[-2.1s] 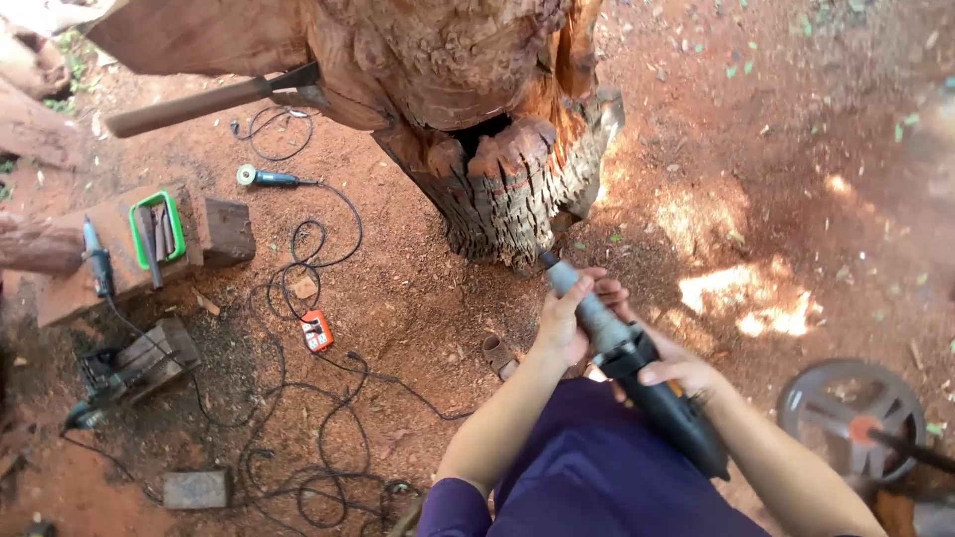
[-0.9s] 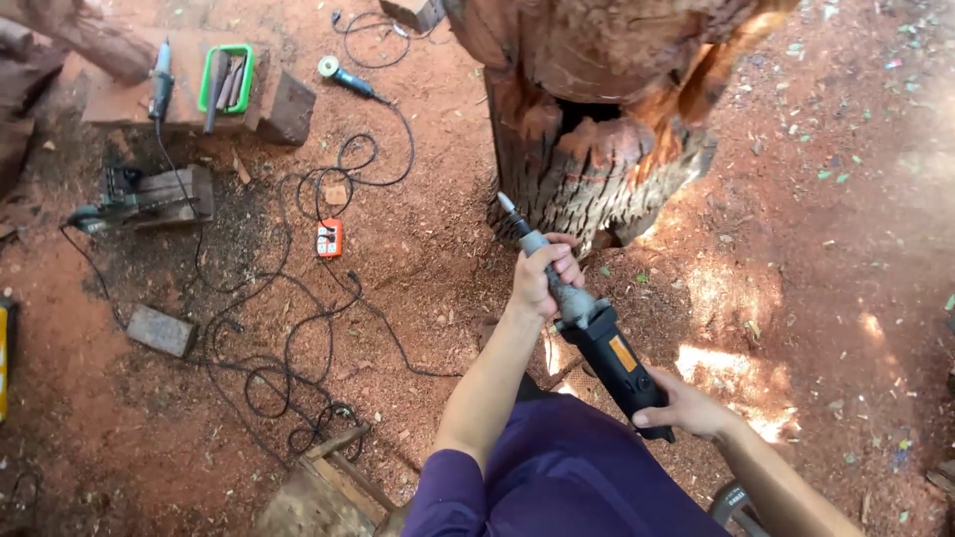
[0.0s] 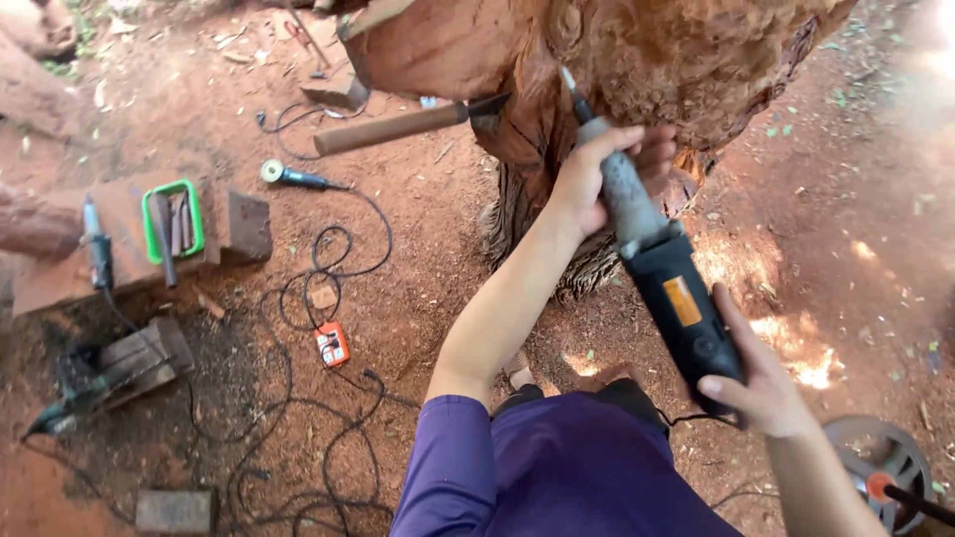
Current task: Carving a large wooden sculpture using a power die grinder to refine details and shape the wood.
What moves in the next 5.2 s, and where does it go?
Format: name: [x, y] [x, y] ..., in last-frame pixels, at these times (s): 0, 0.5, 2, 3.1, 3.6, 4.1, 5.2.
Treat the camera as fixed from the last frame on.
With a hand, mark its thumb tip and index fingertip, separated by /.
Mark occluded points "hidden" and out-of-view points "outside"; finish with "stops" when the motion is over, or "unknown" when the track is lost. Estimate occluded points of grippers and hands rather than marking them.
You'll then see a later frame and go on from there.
black and grey die grinder: [661, 268] [672, 228] [650, 217] [678, 214] [734, 163] [733, 165] [715, 184]
left hand: [650, 138]/[667, 132] [639, 90]/[674, 75] [621, 82]/[627, 95] [632, 85]/[644, 92] [657, 52]/[659, 72] [651, 64]/[655, 78] [662, 57]/[662, 63]
right hand: [705, 382]/[718, 290] [717, 351]/[737, 252] [688, 342]/[715, 247] [736, 325]/[747, 229] unknown

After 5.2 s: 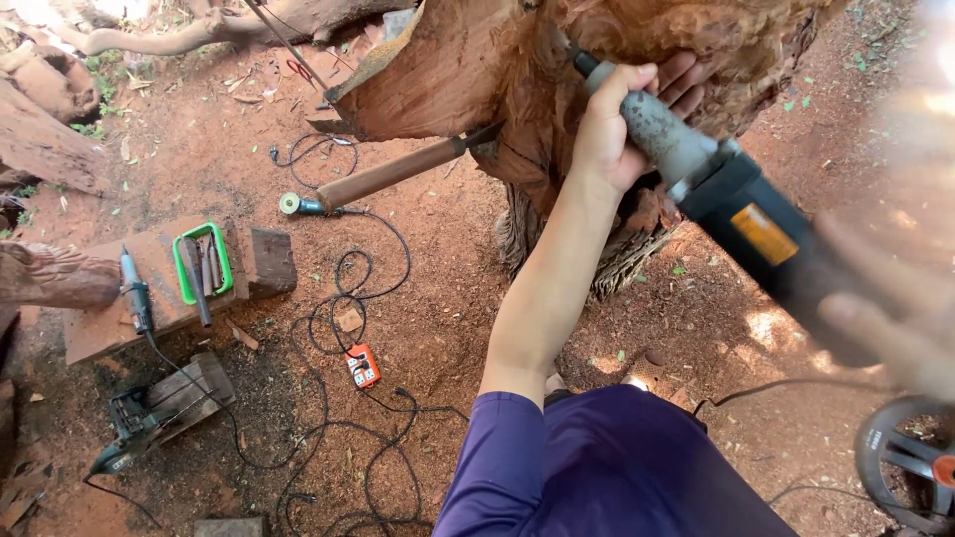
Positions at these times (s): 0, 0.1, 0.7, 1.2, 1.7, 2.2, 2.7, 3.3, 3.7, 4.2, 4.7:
black and grey die grinder: [727, 197] [714, 231] [608, 267] [578, 255] [584, 254] [594, 253] [602, 253] [603, 253] [606, 259] [601, 250] [601, 249]
left hand: [656, 74]/[656, 80] [669, 96]/[700, 77] [611, 118]/[595, 137] [594, 112]/[589, 112] [589, 116]/[578, 117] [596, 107]/[624, 92] [605, 106]/[604, 109] [611, 109]/[622, 90] [623, 121]/[618, 110] [600, 92]/[587, 113] [596, 96]/[582, 117]
right hand: [830, 304]/[828, 215] [804, 366]/[813, 263] [632, 383]/[612, 329] [581, 363]/[573, 326] [596, 364]/[584, 330] [610, 368]/[593, 328] [624, 371]/[602, 327] [623, 372]/[602, 332] [629, 382]/[601, 338] [639, 371]/[639, 265] [637, 369]/[639, 265]

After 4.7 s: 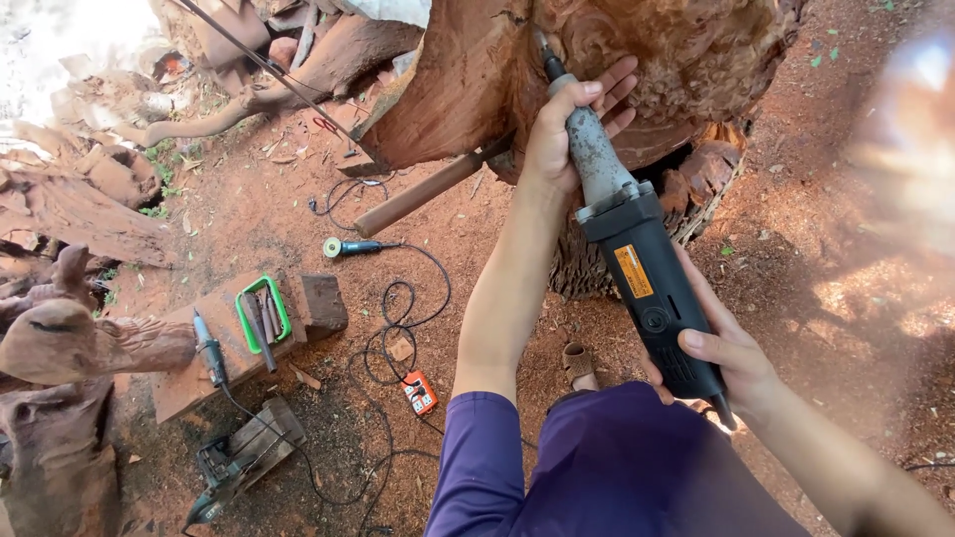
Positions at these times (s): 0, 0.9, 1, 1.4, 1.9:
black and grey die grinder: [627, 233] [632, 233] [633, 234] [694, 294] [771, 215]
left hand: [598, 90]/[588, 112] [604, 94]/[593, 112] [607, 94]/[596, 114] [658, 152]/[652, 182] [707, 87]/[701, 106]
right hand: [682, 342]/[668, 242] [692, 340]/[674, 243] [694, 341]/[675, 244] [750, 394]/[738, 293] [845, 326]/[849, 214]

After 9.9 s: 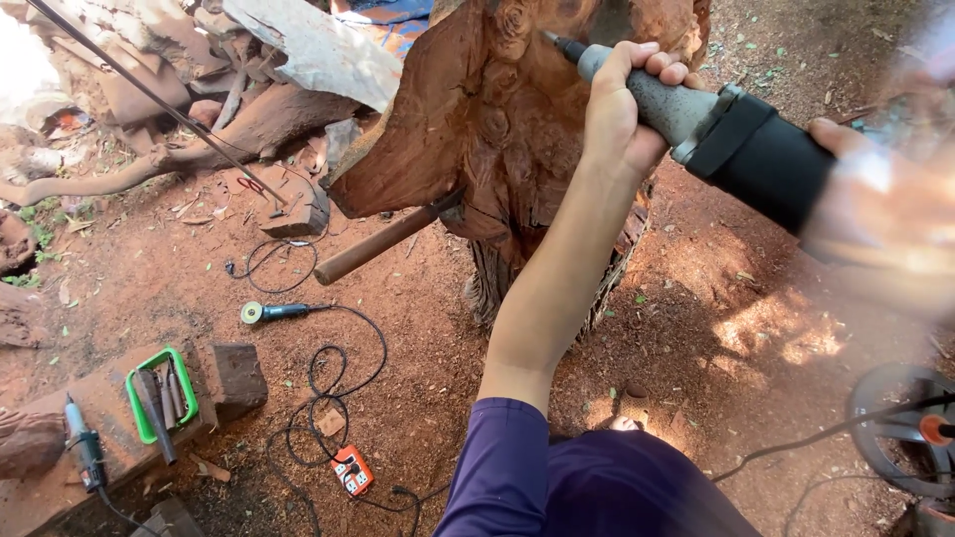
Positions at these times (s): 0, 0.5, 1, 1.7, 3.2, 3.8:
black and grey die grinder: [742, 146] [746, 145] [737, 201] [643, 410] [321, 454] outside
left hand: [658, 46]/[645, 63] [657, 63]/[672, 57] [675, 82]/[684, 63] [660, 341]/[655, 339] [325, 369]/[326, 368] [198, 452]/[197, 452]

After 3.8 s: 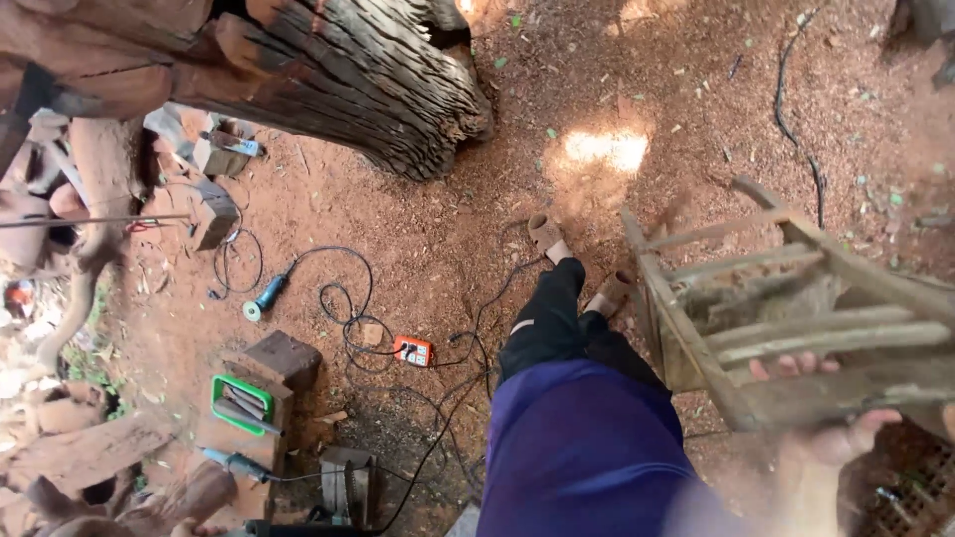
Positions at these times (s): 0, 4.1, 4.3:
black and grey die grinder: [298, 531] [534, 485] [517, 467]
weathered wooden chair: [776, 321] [482, 122] [490, 119]
left hand: [173, 462]/[171, 463] [481, 492]/[481, 492] [469, 471]/[470, 472]
right hand: [898, 418]/[831, 368] [609, 150]/[622, 165] [636, 155]/[664, 138]

